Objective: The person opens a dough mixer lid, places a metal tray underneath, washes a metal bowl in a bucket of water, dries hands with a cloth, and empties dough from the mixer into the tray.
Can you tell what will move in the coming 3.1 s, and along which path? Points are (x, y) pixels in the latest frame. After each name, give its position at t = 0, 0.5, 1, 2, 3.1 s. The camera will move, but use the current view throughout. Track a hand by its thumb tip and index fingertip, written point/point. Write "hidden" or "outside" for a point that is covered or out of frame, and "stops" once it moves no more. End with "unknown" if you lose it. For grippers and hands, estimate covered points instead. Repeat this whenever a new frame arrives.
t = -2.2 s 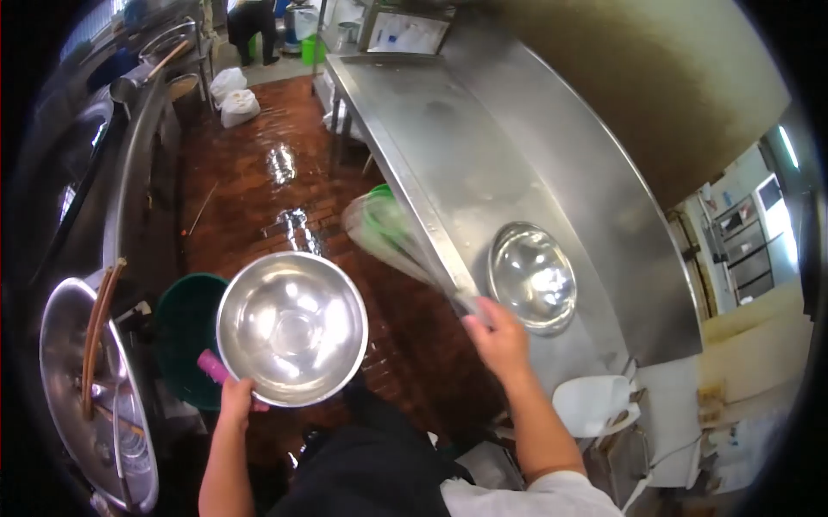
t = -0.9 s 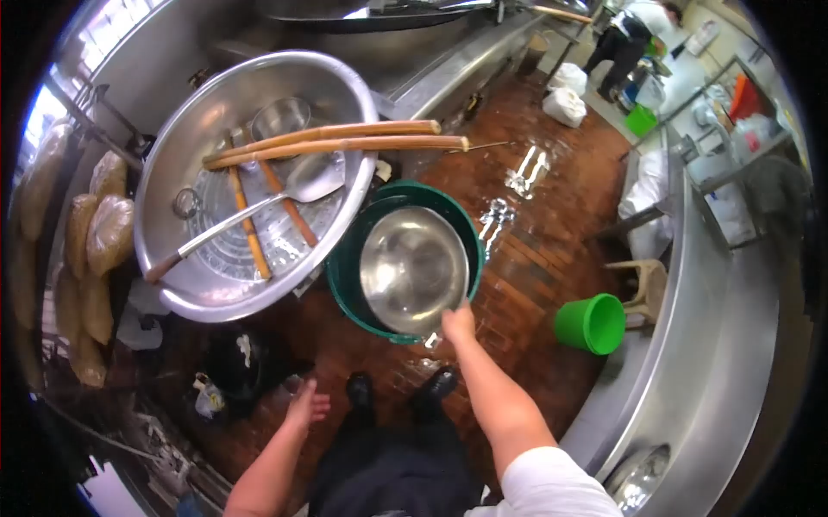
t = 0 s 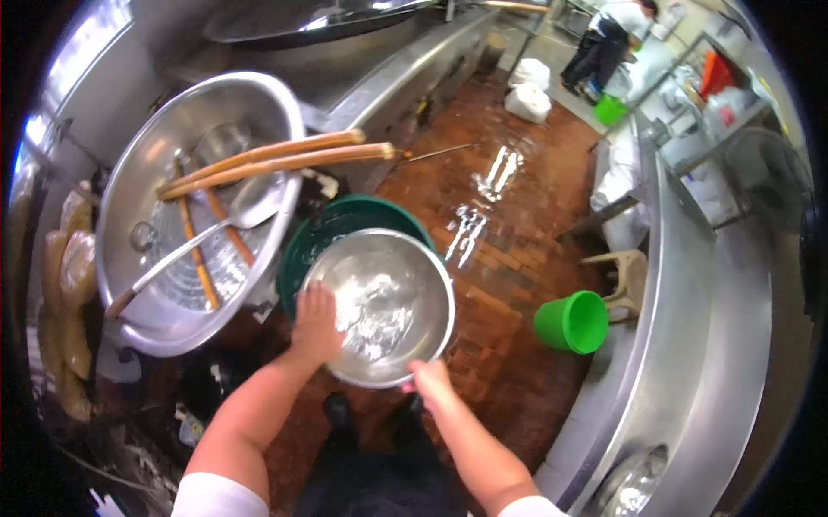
stainless steel mixing bowl: (378, 308) (452, 321) (475, 310) (376, 271) (417, 311)
left hand: (344, 329)/(330, 291) (459, 375)/(459, 348) (483, 342)/(485, 307) (352, 405)/(335, 387) (447, 369)/(448, 352)
right hand: (409, 365)/(405, 363) (481, 379)/(473, 376) (501, 361)/(494, 363) (411, 312)/(427, 286) (454, 362)/(447, 362)

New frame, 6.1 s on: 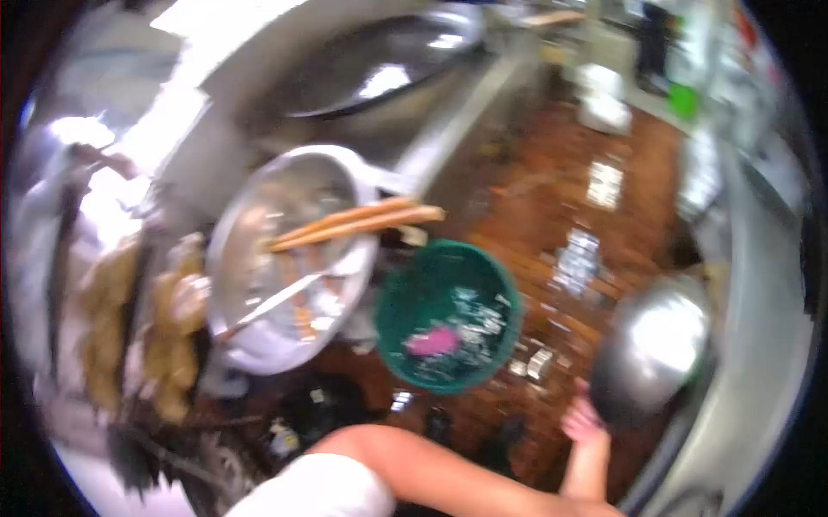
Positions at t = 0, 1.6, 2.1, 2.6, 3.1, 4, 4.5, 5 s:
stainless steel mixing bowl: (651, 352) (757, 404) stops
left hand: outside (570, 456)/(574, 437) (465, 439)/(468, 425) (414, 498)/(432, 487) (455, 447)/(445, 438) (394, 507)/(398, 499) outside outside
right hand: (602, 390)/(582, 385) (691, 496)/(689, 464) unknown

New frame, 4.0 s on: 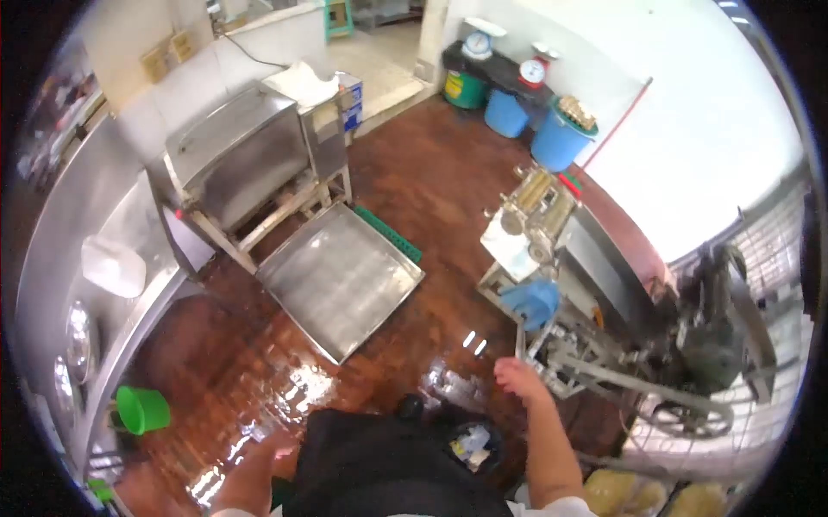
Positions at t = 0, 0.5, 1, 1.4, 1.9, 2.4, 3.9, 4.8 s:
left hand: (294, 435)/(296, 438) (327, 379)/(333, 389) (370, 370)/(377, 379) (368, 345)/(377, 353) (403, 265)/(403, 276) (437, 175)/(441, 189) (605, 141)/(612, 153) (674, 247)/(672, 256)
right hand: (499, 369)/(497, 369) (473, 326)/(475, 326) (460, 237)/(460, 239) (425, 193)/(427, 199) (379, 151)/(384, 153) (365, 130)/(367, 128) (603, 146)/(614, 159) (671, 238)/(668, 251)

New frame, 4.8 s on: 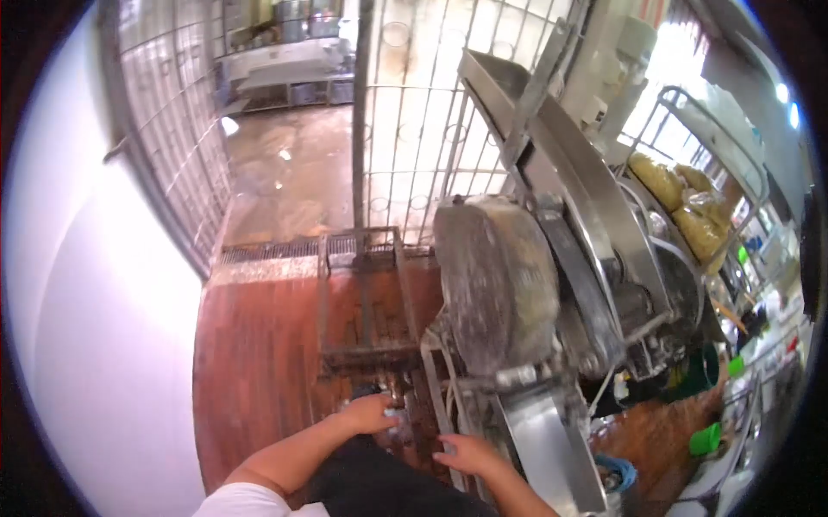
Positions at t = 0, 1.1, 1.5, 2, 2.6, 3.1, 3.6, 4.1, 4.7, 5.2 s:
white cloth towel: hidden (472, 208) (450, 177) (510, 460) outside outside (479, 493) outside (514, 493) outside
left hand: (399, 422)/(395, 404) (474, 162)/(478, 163) (435, 146)/(444, 149) (537, 419)/(580, 414) outside (497, 496)/(486, 500) outside outside outside outside
right hand: (435, 455)/(443, 436) (431, 443)/(439, 442) (419, 460)/(419, 467) outside/(502, 505) outside outside outside (645, 513)/(644, 464) outside outside

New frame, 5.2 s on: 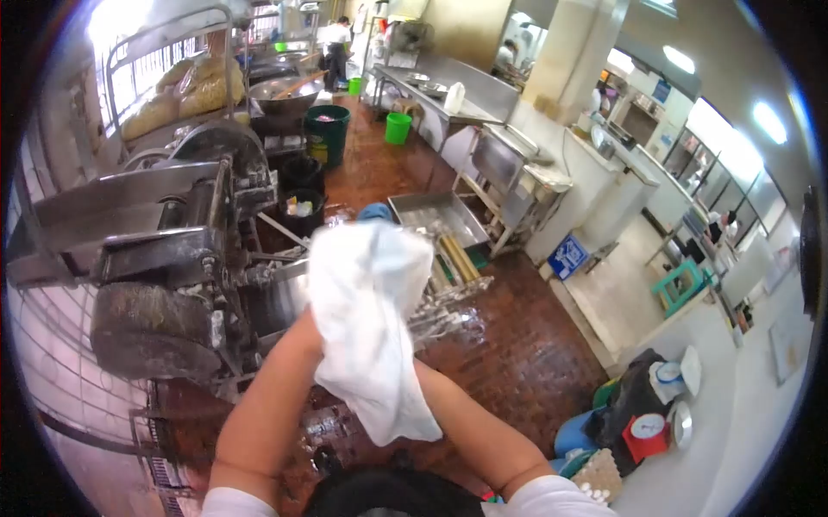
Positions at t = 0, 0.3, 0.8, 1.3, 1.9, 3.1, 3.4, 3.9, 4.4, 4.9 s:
white cloth towel: (371, 317) (401, 338) (350, 393) (358, 398) (393, 394) (400, 341) (405, 352) (389, 383) (342, 405) (129, 438)
left hand: (389, 306)/(384, 295) (447, 341)/(442, 319) (397, 397)/(398, 394) (360, 383)/(372, 387) (418, 385)/(421, 384) (434, 295)/(441, 297) (468, 388)/(467, 366) (389, 386)/(393, 385) (332, 387)/(334, 384) (103, 419)/(106, 416)
right hand: (360, 359)/(350, 356) (414, 324)/(396, 319) (352, 383)/(359, 370) (346, 392)/(340, 389) (364, 395)/(366, 369) (418, 344)/(403, 333) (429, 330)/(427, 315) (423, 360)/(417, 355) (338, 401)/(322, 409) (408, 390)/(415, 390)

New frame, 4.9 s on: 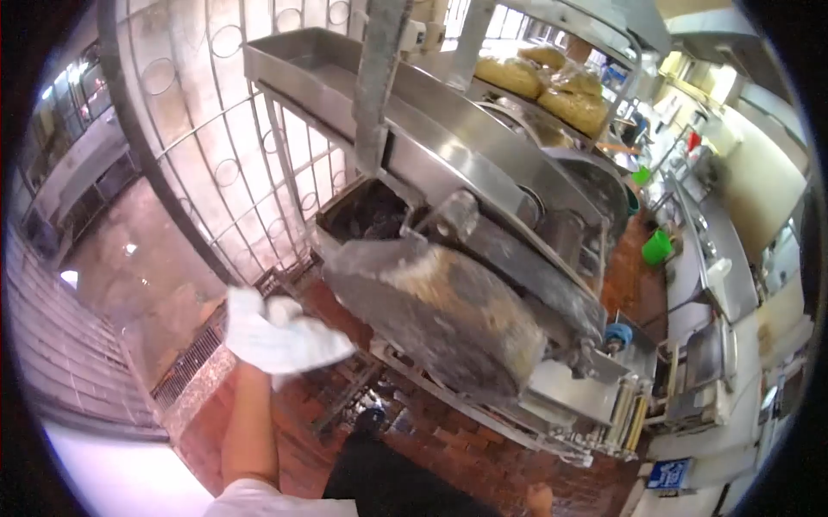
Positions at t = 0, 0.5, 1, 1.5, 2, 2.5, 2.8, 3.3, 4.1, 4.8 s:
white cloth towel: (278, 339) (354, 213) hidden hidden hidden hidden hidden hidden hidden hidden
steel mixer lid with handle: (724, 358) (724, 358) (724, 358) (724, 358) (724, 358) (724, 358) (724, 358) (724, 358) (731, 346) (713, 330)
left hand: (265, 300)/(270, 296) (338, 204)/(336, 200) (392, 404)/(389, 402) (525, 473)/(517, 468) (645, 475)/(640, 468) (661, 460)/(652, 456) (661, 440)/(653, 436) (677, 387)/(670, 386) (668, 416)/(660, 423) (657, 440)/(648, 446)
right hand: (524, 488)/(526, 492) (505, 444)/(504, 441) unknown

